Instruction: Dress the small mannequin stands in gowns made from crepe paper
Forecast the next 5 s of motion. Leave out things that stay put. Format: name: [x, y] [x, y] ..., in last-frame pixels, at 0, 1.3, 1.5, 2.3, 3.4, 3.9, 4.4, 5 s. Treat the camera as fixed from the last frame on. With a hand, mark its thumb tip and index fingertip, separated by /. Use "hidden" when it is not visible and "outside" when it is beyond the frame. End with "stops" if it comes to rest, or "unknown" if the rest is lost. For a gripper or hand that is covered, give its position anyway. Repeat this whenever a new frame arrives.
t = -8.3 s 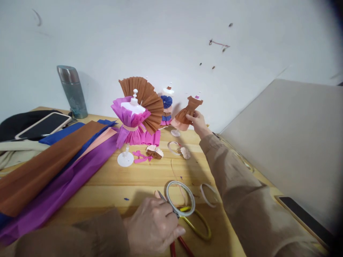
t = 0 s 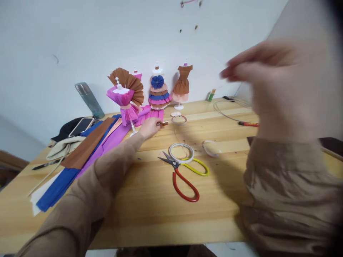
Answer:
cream and brown pleated paper fan: [162, 124] [149, 136] [149, 138] [159, 139] [152, 133] [159, 141] [156, 136] [155, 139]
thin pink paper scrap: hidden [148, 141] [155, 133] [157, 134] [159, 138] [166, 139] stops
left hand: [162, 127]/[163, 126] [146, 136]/[149, 138] [145, 136]/[148, 137] [149, 137]/[155, 142] [149, 140]/[150, 138] [144, 143]/[154, 137] unknown

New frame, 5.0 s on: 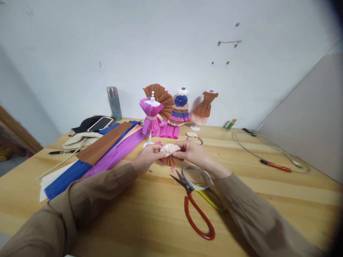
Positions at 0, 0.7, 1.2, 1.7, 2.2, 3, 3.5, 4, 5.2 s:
cream and brown pleated paper fan: [170, 153] [169, 153] [184, 147] [189, 150] [194, 154] stops
brown crepe paper sheet: [105, 143] [105, 143] [105, 143] [105, 143] [105, 143] [105, 143] [93, 144] [119, 124] [102, 140]
purple crepe paper sheet: [117, 152] [117, 152] [117, 152] [117, 152] [134, 135] [131, 130] [123, 147] stops
blue crepe paper sheet: [73, 173] [73, 173] [73, 173] [73, 173] [73, 173] [73, 173] [106, 129] [94, 158] [94, 158]
peach crepe paper sheet: [131, 132] [131, 132] [131, 132] [131, 132] [131, 132] [126, 126] [123, 124] [127, 129] [127, 129]
left hand: [172, 154]/[167, 156] [167, 151]/[161, 156] [157, 146]/[155, 155] [159, 153]/[151, 161] [132, 143]/[130, 142] [130, 136]/[125, 138] [123, 135]/[122, 134] [115, 130]/[116, 132] [128, 140]/[127, 139]
right hand: [171, 155]/[173, 156] [172, 153]/[177, 155] [185, 146]/[188, 150] [186, 153]/[187, 156] [183, 169]/[184, 173] [188, 168]/[188, 171] unknown

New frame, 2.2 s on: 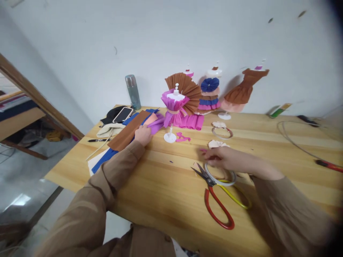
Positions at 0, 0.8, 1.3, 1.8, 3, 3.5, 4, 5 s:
brown crepe paper sheet: [128, 131] [128, 131] [119, 135] [139, 115] [125, 131] [124, 130] [134, 121] [214, 136]
purple crepe paper sheet: [154, 126] [151, 119] [144, 138] stops
blue crepe paper sheet: [106, 158] [106, 158] [129, 121] [121, 149] stops
peach crepe paper sheet: [150, 119] [146, 116] [143, 114] [147, 120] stops
left hand: [153, 133]/[150, 132] [150, 126]/[145, 128] [144, 126]/[142, 125] [137, 121]/[138, 123] [149, 130]/[148, 129] [136, 120]/[136, 121] [136, 120]/[132, 117] [174, 152]/[177, 148]

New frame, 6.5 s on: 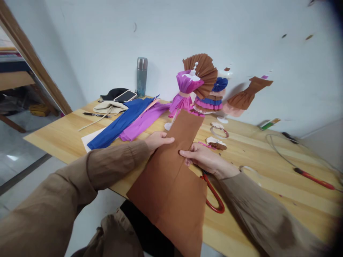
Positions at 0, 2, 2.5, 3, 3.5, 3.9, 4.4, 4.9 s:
brown crepe paper sheet: [173, 175] hidden [129, 118] [122, 101] [116, 100] [138, 121] hidden hidden
purple crepe paper sheet: [144, 121] [144, 121] [144, 121] [137, 118] [134, 116] [154, 122] [140, 100] [139, 97]
blue crepe paper sheet: [121, 123] [121, 123] [121, 123] [96, 121] [96, 115] [129, 110] [98, 124] [95, 119]
peach crepe paper sheet: [150, 107] [150, 107] [150, 107] [148, 98] [138, 91] hidden hidden hidden

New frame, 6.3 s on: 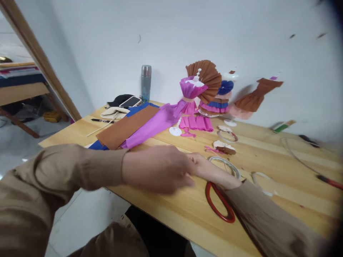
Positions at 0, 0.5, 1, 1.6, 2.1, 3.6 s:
brown crepe paper sheet: [128, 126] [128, 126] [128, 126] [128, 126] [111, 134] [139, 114]
purple crepe paper sheet: [153, 126] [153, 126] [153, 126] [150, 123] [147, 106] hidden
blue crepe paper sheet: [137, 111] [137, 111] [137, 111] [137, 111] [100, 147] [141, 108]

